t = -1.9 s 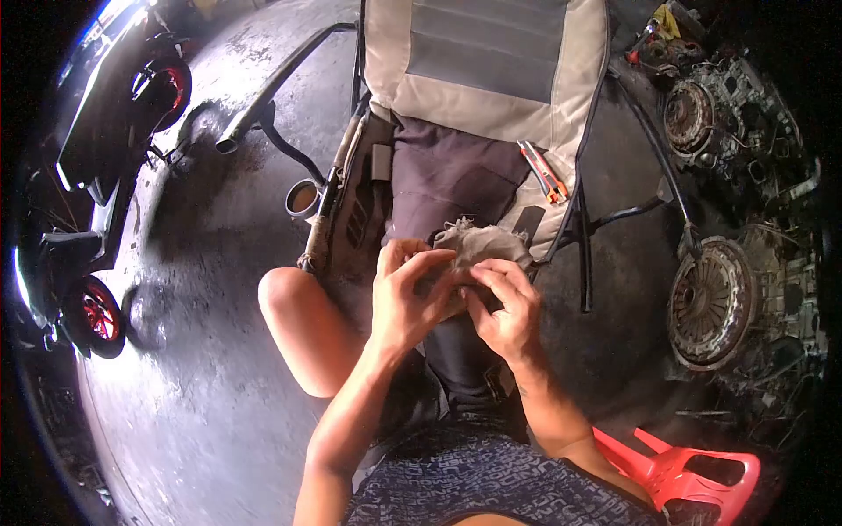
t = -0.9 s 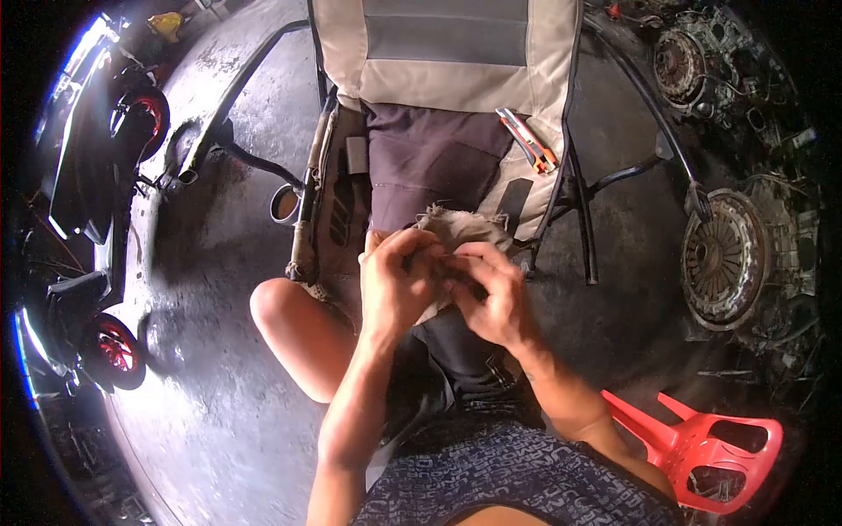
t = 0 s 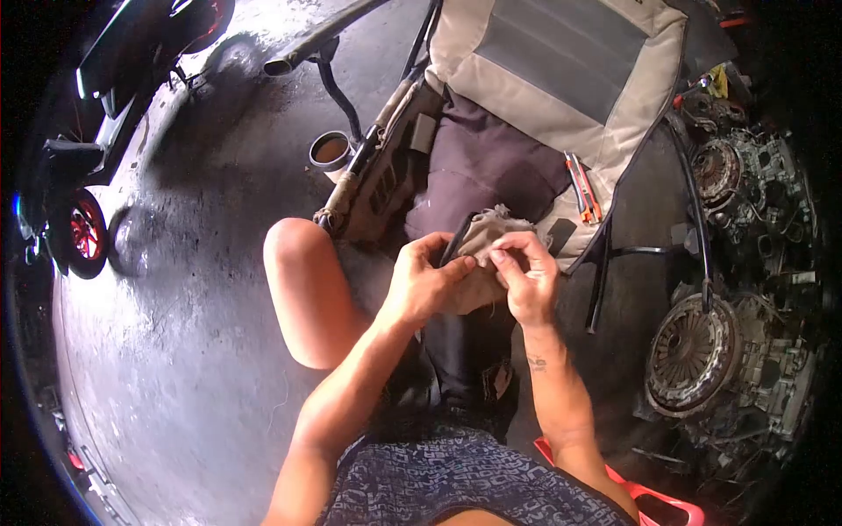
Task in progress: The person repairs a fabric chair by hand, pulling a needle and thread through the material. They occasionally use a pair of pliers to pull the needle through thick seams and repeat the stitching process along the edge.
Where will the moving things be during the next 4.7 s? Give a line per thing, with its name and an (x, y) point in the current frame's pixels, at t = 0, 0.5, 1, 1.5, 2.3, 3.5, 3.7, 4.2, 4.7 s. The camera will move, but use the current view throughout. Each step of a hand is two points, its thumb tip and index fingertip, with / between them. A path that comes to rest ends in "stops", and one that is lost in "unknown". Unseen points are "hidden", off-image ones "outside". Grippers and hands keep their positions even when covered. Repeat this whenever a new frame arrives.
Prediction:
sewing needle with thread: (492, 254) (510, 237) (614, 167) (698, 63) (682, 68) (498, 264) stops
frayed beige chair fabric flap: (484, 252) (484, 251) (501, 261) (498, 261) (501, 262) (489, 256) stops
left hand: (476, 259)/(471, 253) (473, 263)/(466, 252) (471, 255)/(471, 255) (465, 254)/(470, 252) (475, 290)/(472, 265) (478, 264)/(473, 258) stops
right hand: (493, 252)/(494, 248) (504, 243)/(506, 239) (605, 177)/(601, 167) (701, 87)/(684, 72) (685, 80)/(673, 73) (523, 272)/(511, 259) (522, 271)/(509, 257) (521, 262)/(503, 253) (507, 249)/(505, 251)

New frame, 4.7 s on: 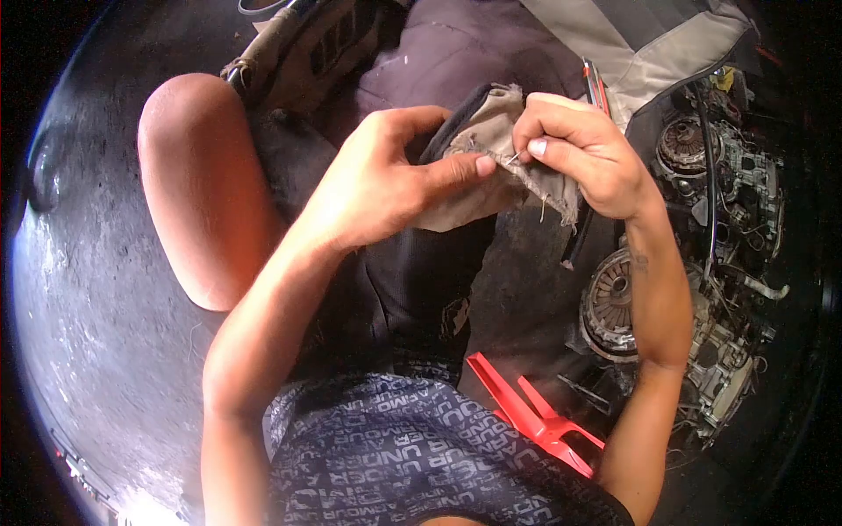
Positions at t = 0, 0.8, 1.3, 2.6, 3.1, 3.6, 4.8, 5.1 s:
sewing needle with thread: (517, 158) (510, 167) (505, 172) (487, 181) (491, 176) (500, 170) hidden hidden
frayed beige chair fabric flap: (492, 155) (483, 157) (486, 164) (480, 169) (485, 163) (488, 162) (500, 162) (500, 165)
left hand: (493, 170)/(468, 143) (485, 190)/(470, 146) (475, 192)/(470, 145) (470, 177)/(471, 149) (474, 173)/(471, 148) (477, 173)/(474, 146) (478, 141)/(462, 148) (471, 137)/(463, 151)
right hand: (536, 148)/(526, 150) (531, 182)/(523, 163) (522, 164)/(518, 164) (516, 171)/(505, 166) (517, 167)/(510, 157) (520, 165)/(517, 147) (548, 388)/(561, 379) (597, 429)/(592, 416)

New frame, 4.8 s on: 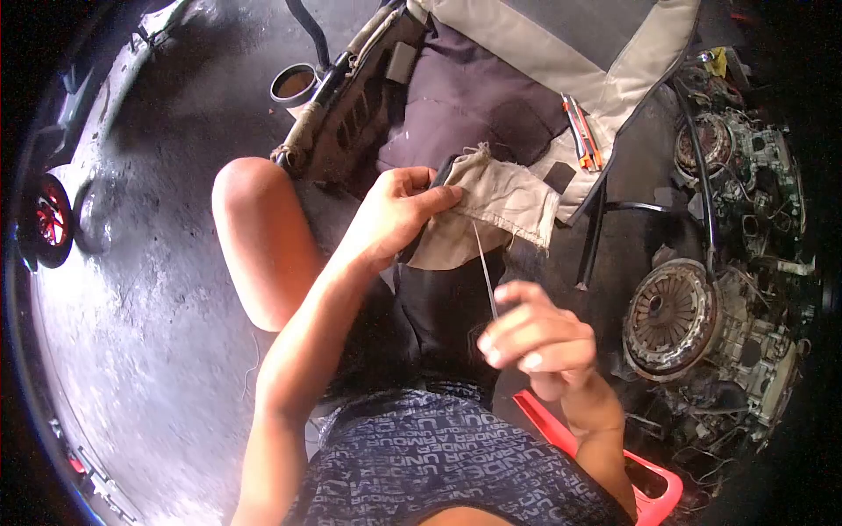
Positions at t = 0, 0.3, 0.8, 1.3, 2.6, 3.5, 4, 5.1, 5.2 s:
sewing needle with thread: hidden hidden hidden hidden (492, 280) (488, 246) (486, 227) (483, 256) (485, 256)
frayed beige chair fabric flap: (484, 205) (485, 208) (496, 224) (489, 212) (499, 212) (487, 197) (486, 199) (483, 208) (481, 207)
left hand: (462, 192)/(455, 200) (457, 190)/(455, 201) (501, 181)/(467, 179) (492, 163)/(475, 161) (454, 219)/(480, 199) (450, 201)/(461, 189) (467, 200)/(469, 183) (481, 154)/(449, 154) (481, 155)/(450, 157)
right hand: (524, 369)/(531, 358) (596, 419)/(592, 409) (511, 431)/(506, 425) (496, 414)/(492, 410) (492, 300)/(486, 290) (538, 222)/(528, 213) (489, 245)/(481, 240) (477, 275)/(485, 288) (478, 273)/(490, 283)

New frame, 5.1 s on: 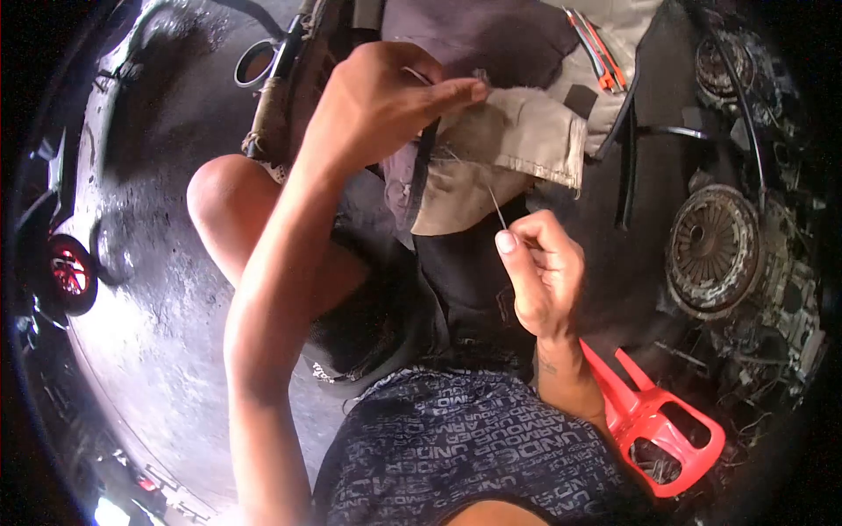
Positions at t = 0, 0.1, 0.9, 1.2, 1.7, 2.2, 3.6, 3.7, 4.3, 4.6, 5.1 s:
sewing needle with thread: (499, 210) (501, 211) (538, 217) (536, 220) (498, 192) (454, 162) hidden hidden (497, 208) (497, 209) (484, 209)
frayed beige chair fabric flap: (489, 153) (487, 151) (478, 154) (475, 154) (493, 152) (491, 134) (516, 142) (513, 142) (506, 145) stops
left hand: (473, 87)/(436, 95) (472, 88)/(438, 98) (452, 87)/(430, 91) (453, 87)/(426, 93) (449, 186)/(423, 159) (456, 189)/(442, 176) (472, 180)/(492, 155) (472, 183)/(486, 160) (468, 172)/(479, 154) (454, 154)/(470, 143) (453, 151)/(466, 140)
right hand: (494, 236)/(507, 249) (495, 232)/(512, 242) (520, 208)/(512, 229) (513, 212)/(506, 232) (600, 184)/(608, 182) (476, 167)/(467, 156) (558, 231)/(535, 223) (541, 240)/(518, 227) (504, 223)/(500, 228) (496, 221)/(496, 217) (483, 217)/(485, 212)

